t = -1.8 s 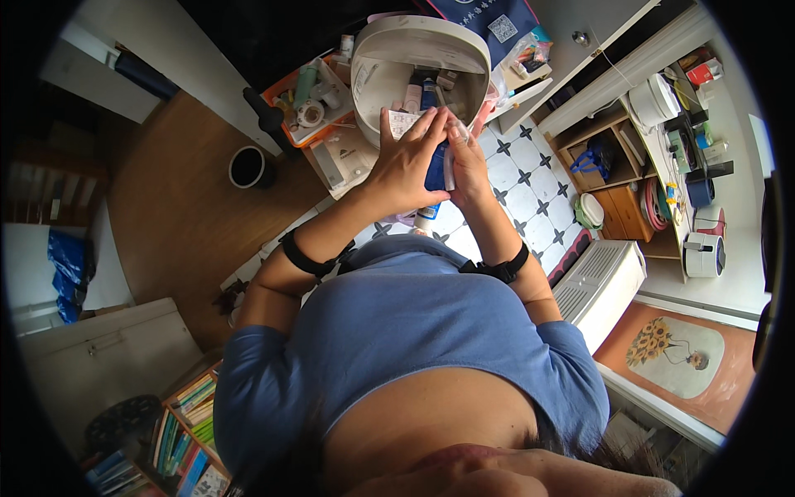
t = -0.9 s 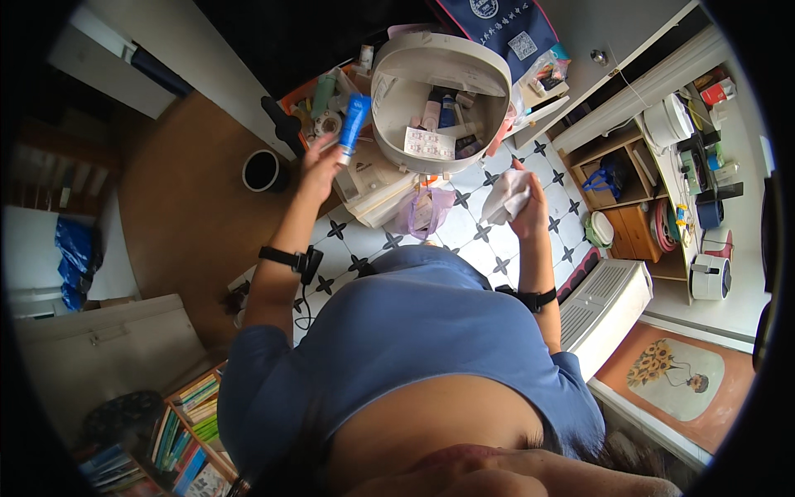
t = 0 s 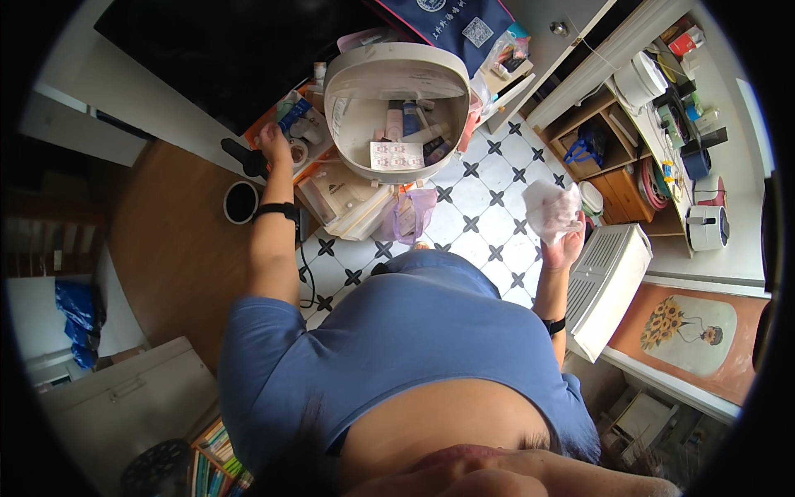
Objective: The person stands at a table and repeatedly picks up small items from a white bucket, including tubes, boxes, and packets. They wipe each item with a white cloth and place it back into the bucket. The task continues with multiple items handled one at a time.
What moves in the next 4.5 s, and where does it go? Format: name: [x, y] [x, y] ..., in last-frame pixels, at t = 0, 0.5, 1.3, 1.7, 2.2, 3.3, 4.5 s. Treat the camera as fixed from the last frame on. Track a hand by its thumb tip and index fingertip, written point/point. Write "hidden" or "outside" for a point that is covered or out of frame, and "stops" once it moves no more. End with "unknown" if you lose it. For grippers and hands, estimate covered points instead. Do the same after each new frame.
white cloth: [553, 210] [568, 218] [571, 222] [489, 134] [425, 218] [431, 183] [479, 144]
pink tube with black cap: [394, 121] [394, 121] [384, 117] [407, 149] [407, 188] [406, 141] [444, 182]
left hand: [275, 125]/[271, 122] [386, 125]/[384, 114] [381, 108]/[370, 99] [384, 144]/[374, 130] [409, 196]/[401, 171] [415, 184]/[408, 171] [420, 219]/[434, 211]
right hand: [580, 213]/[566, 190] [539, 206]/[563, 185] [588, 217]/[587, 192] [499, 188]/[475, 142] [415, 223]/[410, 203] [433, 157]/[415, 157] [489, 105]/[467, 114]

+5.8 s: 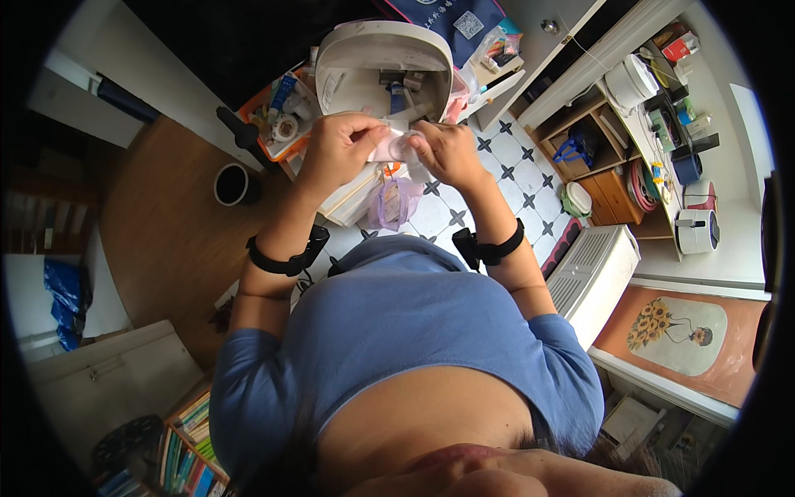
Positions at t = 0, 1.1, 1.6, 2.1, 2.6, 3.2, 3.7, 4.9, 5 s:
white cloth: [407, 143] [413, 102] [450, 106] [459, 136] [508, 184] [547, 182] [541, 198] [525, 193] [528, 196]
pink tube with black cap: [390, 148] [433, 93] [413, 145] [296, 119] [263, 122] stops
pill blister pack: [378, 126] [378, 126] [378, 126] [378, 126] [378, 126] [378, 126] [392, 130] [286, 104] [292, 93]
left hand: [383, 129]/[382, 127] [392, 132]/[399, 135] [389, 164]/[389, 166] [286, 139]/[290, 141] [264, 129]/[267, 128] [349, 131]/[344, 126] [363, 131]/[358, 124] [287, 130]/[279, 128] [292, 118]/[283, 116]
right hand: [411, 138]/[425, 143] [420, 99]/[435, 81] [453, 92]/[453, 97] [463, 117]/[455, 132] [521, 170]/[508, 178] [562, 188]/[556, 169] [566, 190]/[552, 168] [555, 186]/[534, 161] [557, 190]/[537, 165]

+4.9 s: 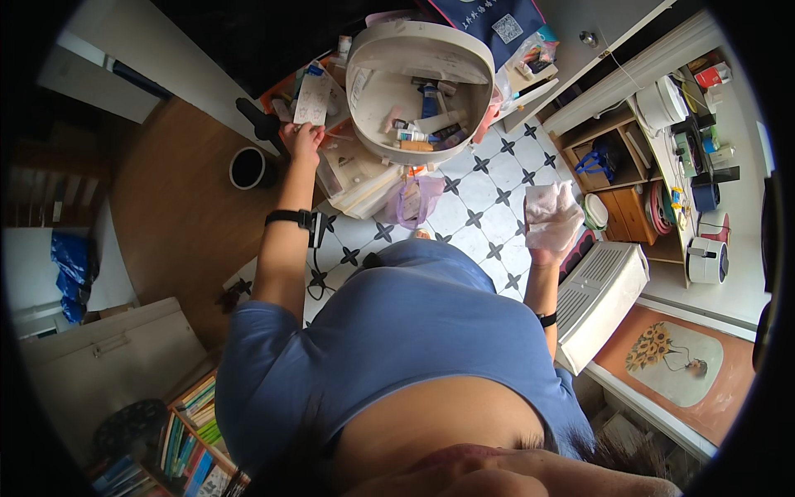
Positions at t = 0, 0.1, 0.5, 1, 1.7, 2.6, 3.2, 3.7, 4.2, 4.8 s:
white cloth: [551, 217] [554, 221] [559, 224] [560, 232] [532, 210] [540, 238] [552, 240] [557, 240] [549, 232] [551, 243]
small dark bottle with white cap: [402, 124] [402, 124] [402, 124] [402, 124] [401, 118] [385, 191] hidden hidden hidden hidden
small white tube with blue tip: [414, 135] [414, 135] [414, 135] [414, 135] [414, 135] [414, 135] [414, 135] [414, 135] [411, 123] [413, 184]
left hand: [311, 124]/[302, 121] [316, 112]/[307, 109] [351, 111]/[344, 108] [395, 119]/[401, 117] [419, 150]/[380, 108] [395, 204]/[393, 184] [393, 192]/[390, 183] [400, 134]/[404, 127] [396, 140]/[402, 136] [408, 202]/[406, 183]
right hand: [582, 214]/[564, 186] [584, 219]/[567, 190] [586, 220]/[572, 194] [585, 229]/[573, 204] [566, 206]/[542, 177] [572, 236]/[554, 206] [580, 241]/[566, 214] [585, 240]/[571, 210] [578, 231]/[561, 202] [580, 244]/[564, 214]

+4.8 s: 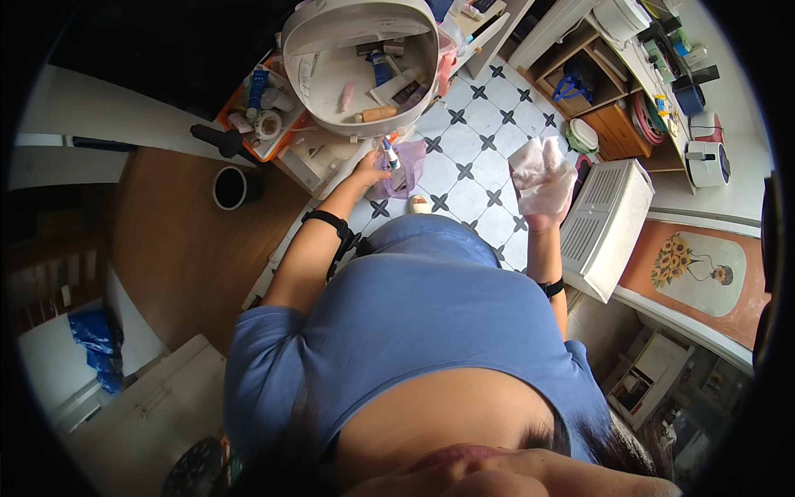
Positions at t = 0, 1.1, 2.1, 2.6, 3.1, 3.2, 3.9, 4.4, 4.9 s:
white cloth: [543, 176] [499, 126] [434, 156] [463, 141] [460, 184] [463, 183] [470, 160] [516, 130] [462, 90]
beige foundation bottle: [376, 114] [391, 106] [441, 117] [473, 110] [465, 148] [458, 147] [425, 123] [412, 125] [417, 133]
left hand: [389, 173]/[383, 154] [387, 118]/[387, 101] [436, 176]/[430, 161] [448, 160]/[454, 151] [469, 175]/[462, 148] [466, 175]/[462, 151] [432, 135]/[432, 114] [415, 131]/[418, 108] [413, 136]/[415, 126]
right hand: [573, 170]/[548, 143] [526, 116]/[492, 88] [454, 120]/[429, 124] [448, 130]/[455, 109] [451, 178]/[453, 159] [450, 180]/[457, 161] [499, 140]/[468, 141] [537, 104]/[521, 88] [493, 72]/[460, 44]

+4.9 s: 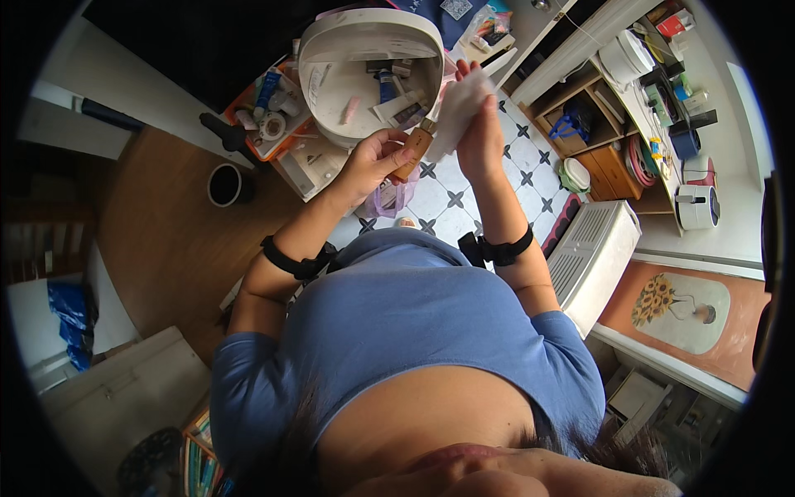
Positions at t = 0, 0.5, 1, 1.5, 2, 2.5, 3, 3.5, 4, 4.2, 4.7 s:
white cloth: [458, 112] [516, 113] [474, 131] [405, 135] [447, 188] [447, 174] [427, 164] [433, 185] [411, 167] [404, 171] [416, 176]
beige foundation bottle: [412, 149] [392, 142] [396, 144] [389, 159] [412, 165] [420, 154] [404, 151] [400, 157] [381, 151] [376, 157] [289, 144]
left hand: [408, 151]/[411, 142] [385, 138]/[393, 138] [389, 140]/[395, 138] [395, 150]/[396, 140] [410, 175]/[403, 145] [405, 154]/[403, 162] [391, 140]/[398, 140] [388, 171]/[391, 167] [378, 169]/[363, 153] [372, 173]/[361, 161] [287, 150]/[279, 153]
right hand: [489, 98]/[463, 70] [498, 95]/[485, 87] [476, 112]/[461, 101] [399, 169]/[399, 138] [407, 146]/[409, 165] [423, 120]/[432, 141] [415, 122]/[423, 136] [414, 116]/[398, 144] [408, 114]/[403, 135] [386, 137]/[406, 145] [404, 153]/[413, 161]

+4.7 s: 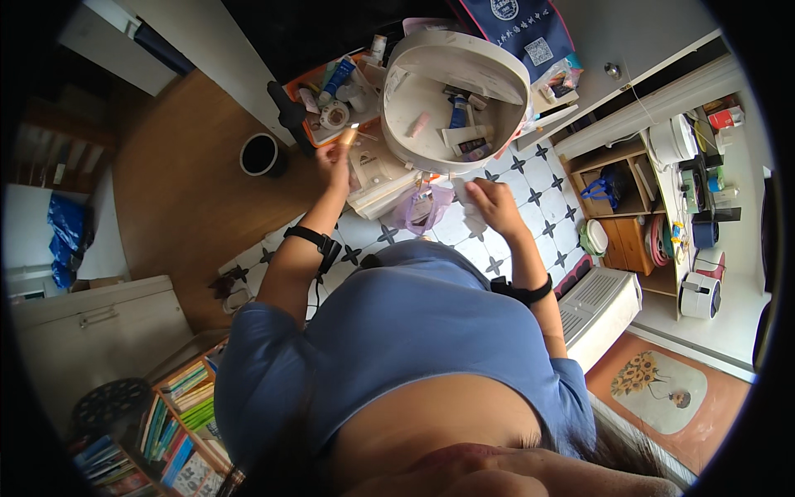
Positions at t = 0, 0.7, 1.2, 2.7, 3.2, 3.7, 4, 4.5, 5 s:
white cloth: [471, 211] [515, 235] [552, 215] [538, 171] [530, 181] stops
beige foundation bottle: [347, 138] [315, 132] [317, 135] hidden hidden hidden hidden hidden hidden
small pink tube: [419, 125] [419, 125] [419, 125] [449, 119] [457, 122] [465, 130] [471, 130] [493, 130] [500, 130]
left hand: [343, 144]/[334, 144] [326, 131]/[312, 138] [328, 135]/[310, 140] [438, 144]/[444, 142] [442, 151]/[449, 144] [452, 157]/[454, 146] [457, 155]/[448, 147] [466, 151]/[465, 146] [474, 151]/[473, 148]
right hand: [467, 186]/[471, 196] [518, 209]/[520, 223] [591, 221]/[578, 202] [557, 163]/[543, 161] [558, 169]/[535, 160] stops

